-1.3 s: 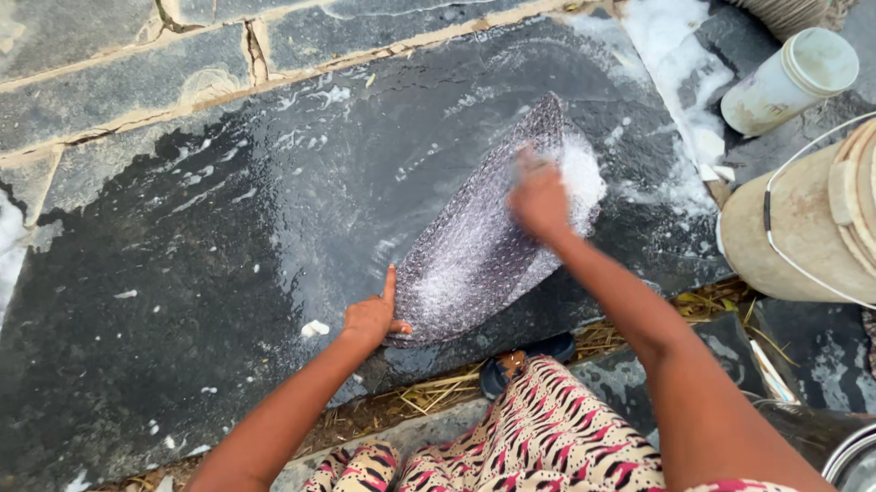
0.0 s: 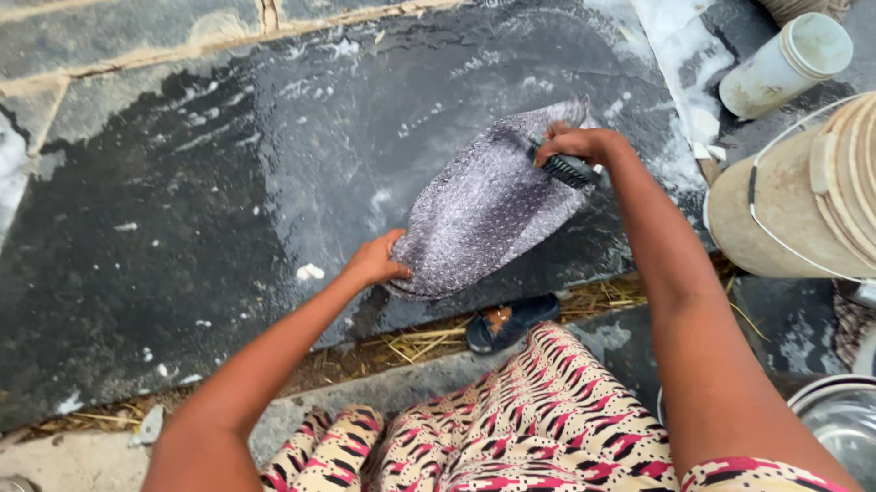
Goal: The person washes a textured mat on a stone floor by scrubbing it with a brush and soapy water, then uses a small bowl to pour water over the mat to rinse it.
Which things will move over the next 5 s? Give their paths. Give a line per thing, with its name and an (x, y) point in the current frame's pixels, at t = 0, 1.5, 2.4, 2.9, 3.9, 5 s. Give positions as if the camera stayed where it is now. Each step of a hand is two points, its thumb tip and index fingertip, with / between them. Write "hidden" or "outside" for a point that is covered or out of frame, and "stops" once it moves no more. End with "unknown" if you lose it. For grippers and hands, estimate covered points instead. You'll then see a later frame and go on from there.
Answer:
oval purple-grey braided mat: (490, 208) (478, 184) stops
oval grey-green scrub brush: (564, 167) (539, 145) (457, 174) (480, 110) (499, 109) (609, 152)
left hand: (409, 273)/(401, 229) (392, 302)/(380, 254) (396, 308)/(355, 258) (395, 306)/(355, 256) (397, 309)/(360, 257) (406, 300)/(351, 263)
right hand: (542, 159)/(549, 137) (524, 168)/(547, 124) (454, 195)/(449, 165) (473, 133)/(464, 104) (484, 129)/(493, 87) (592, 167)/(621, 126)

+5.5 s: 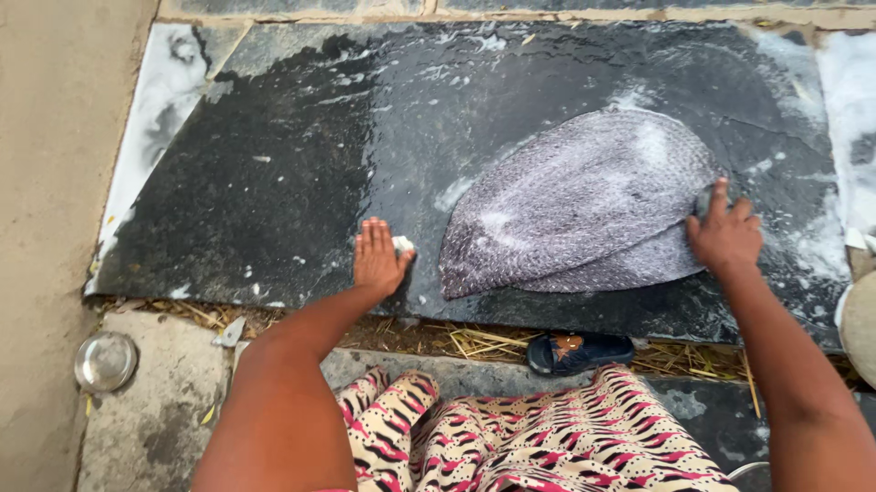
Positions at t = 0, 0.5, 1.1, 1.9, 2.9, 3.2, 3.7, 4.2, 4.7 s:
oval purple-grey braided mat: (586, 205) (586, 205) (586, 205) (586, 205) (586, 205) (584, 225) (593, 227) (629, 255) (623, 227)
oval grey-green scrub brush: (712, 204) (706, 204) (534, 221) (500, 189) (578, 219) (704, 209) (688, 221) (692, 241) (698, 268)
left hand: (408, 244)/(375, 221) (503, 328)/(517, 287) (491, 292)/(500, 237) (488, 286)/(498, 236) (493, 286)/(498, 236) (498, 228)/(485, 205) (510, 242)/(498, 215) (576, 322)/(605, 306) (607, 191)/(616, 168)
right hand: (686, 220)/(724, 180) (684, 221)/(719, 181) (534, 243)/(531, 210) (496, 203)/(488, 179) (567, 246)/(565, 210) (673, 226)/(707, 188) (666, 240)/(687, 193) (674, 257)/(663, 202) (756, 125)/(772, 116)

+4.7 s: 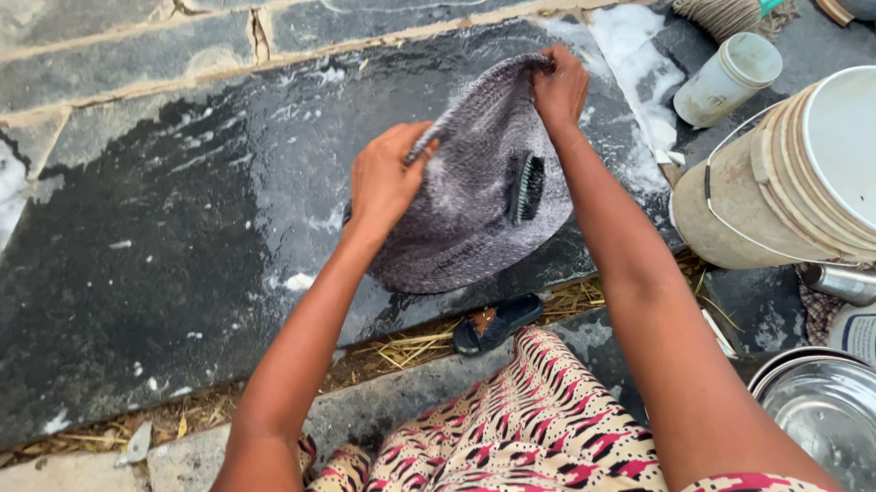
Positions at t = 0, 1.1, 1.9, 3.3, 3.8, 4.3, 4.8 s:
oval purple-grey braided mat: (472, 184) (446, 198) (474, 192) (418, 109) (435, 191) stops
oval grey-green scrub brush: (526, 187) (493, 158) (581, 186) (581, 186) (581, 186) (582, 186) (528, 173)
left hand: (433, 148)/(433, 126) (406, 191)/(406, 177) (439, 243)/(450, 232) (413, 169)/(429, 154) (461, 294)/(470, 286) (440, 298)/(442, 254) (377, 325)/(361, 248)
right hand: (536, 71)/(543, 61) (474, 190)/(518, 140) (477, 147)/(527, 123) (552, 17)/(552, 25) (572, 144)/(575, 146) (572, 184)/(617, 158) (526, 195)/(540, 168)

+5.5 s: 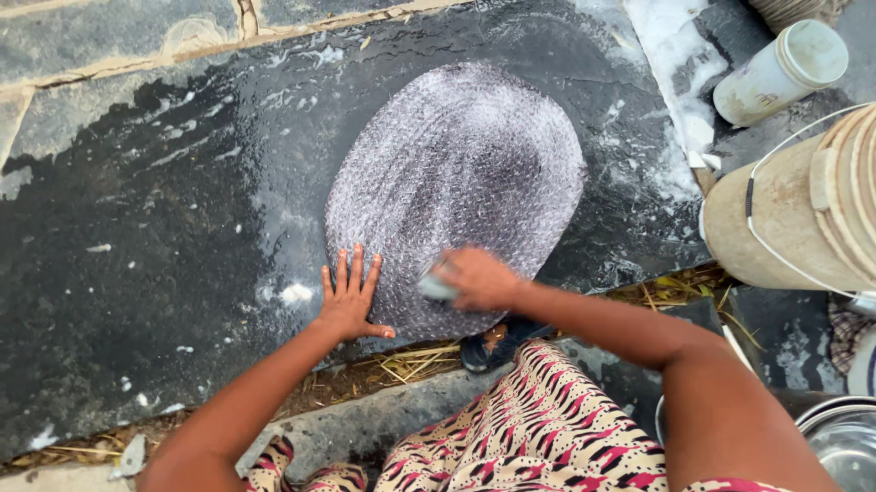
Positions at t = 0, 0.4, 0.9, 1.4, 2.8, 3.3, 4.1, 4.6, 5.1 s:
oval grey-green scrub brush: (442, 283) (524, 160) (522, 161) (522, 160) (419, 285) (471, 205) (439, 294) (506, 200) (529, 173)
left hand: (393, 338)/(377, 255) (264, 393)/(254, 387) (243, 421)/(256, 427) (235, 381)/(266, 390) (389, 336)/(388, 270) (396, 340)/(386, 275) (399, 334)/(389, 275) stops
right hand: (454, 303)/(435, 270) (518, 183)/(531, 141) (516, 185)/(529, 142) (515, 185)/(529, 142) (433, 313)/(403, 281) (474, 221)/(475, 187) (457, 311)/(435, 278) (505, 208)/(501, 175) (535, 187)/(540, 156)

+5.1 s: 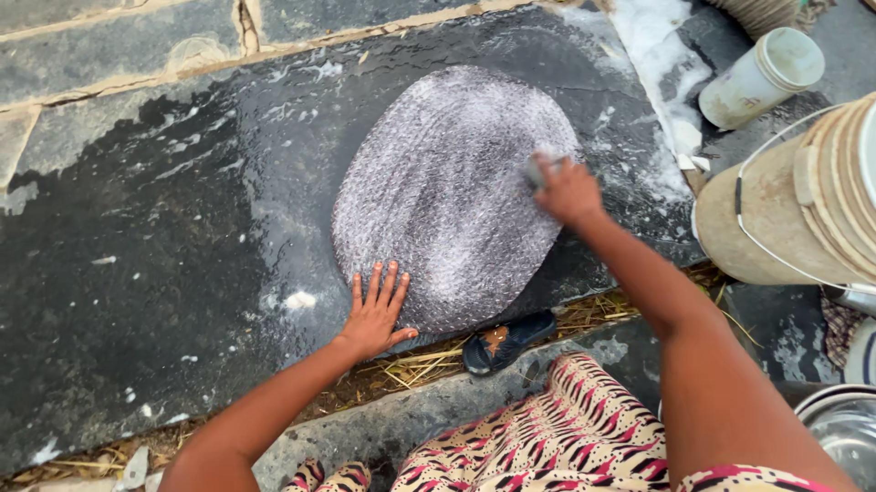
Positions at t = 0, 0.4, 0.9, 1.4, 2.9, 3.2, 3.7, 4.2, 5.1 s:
oval purple-grey braided mat: (453, 198) (453, 198) (453, 198) (453, 198) (463, 194) (464, 194) (448, 175) (417, 156) (431, 155)
oval grey-green scrub brush: (541, 174) (430, 226) (539, 144) (417, 205) (551, 217) (549, 215) (532, 164) (400, 247) (494, 245)
left hand: (418, 332)/(405, 276) (417, 332)/(405, 278) (419, 331)/(405, 276) (418, 332)/(405, 275) (348, 218)/(329, 221) (348, 216)/(334, 222) (346, 224)/(337, 231) (357, 248)/(346, 258) (441, 268)/(429, 267)
right hand: (545, 188)/(548, 159) (433, 231)/(424, 212) (523, 164)/(538, 126) (421, 229)/(396, 197) (534, 231)/(562, 196) (535, 238)/(562, 189) (525, 189)/(540, 140) (405, 276)/(386, 230) (498, 265)/(472, 237)

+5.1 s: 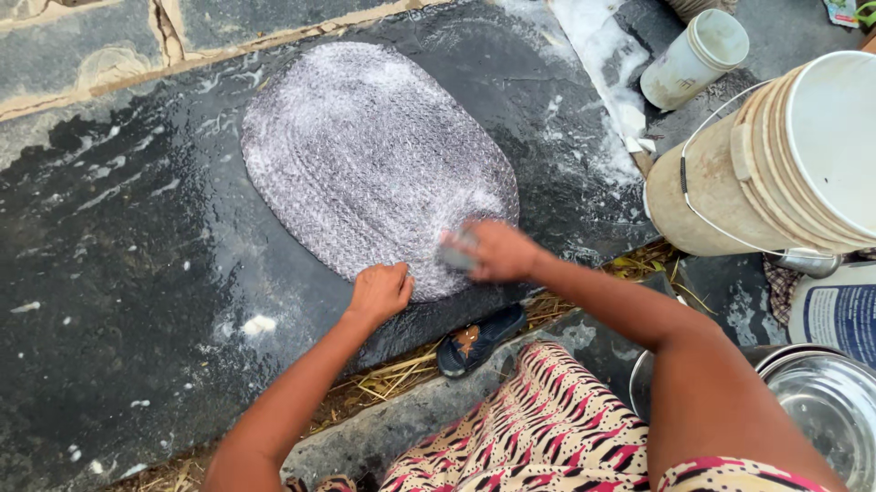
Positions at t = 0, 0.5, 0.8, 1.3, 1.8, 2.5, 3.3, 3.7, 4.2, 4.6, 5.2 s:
oval grey-green scrub brush: (461, 251) (464, 235) (492, 214) (457, 261) (495, 185) (472, 187) (475, 189) (458, 201) (540, 157) (566, 183) (566, 183)
left hand: (411, 279)/(398, 279) (423, 281)/(406, 275) (425, 279)/(407, 276) (425, 280)/(409, 276) (425, 279)/(408, 275) (424, 290)/(409, 273) (425, 306)/(432, 269) (423, 297)/(430, 268) (422, 273)/(418, 267) (471, 256)/(459, 217) (468, 258)/(456, 220)
right hand: (467, 271)/(438, 246) (465, 257)/(454, 219) (495, 238)/(479, 200) (464, 283)/(444, 246) (495, 208)/(494, 170) (468, 205)/(473, 164) (468, 209)/(462, 169) (464, 231)/(441, 198) (533, 182)/(539, 130) (557, 130)/(598, 77) (654, 87)/(664, 83)

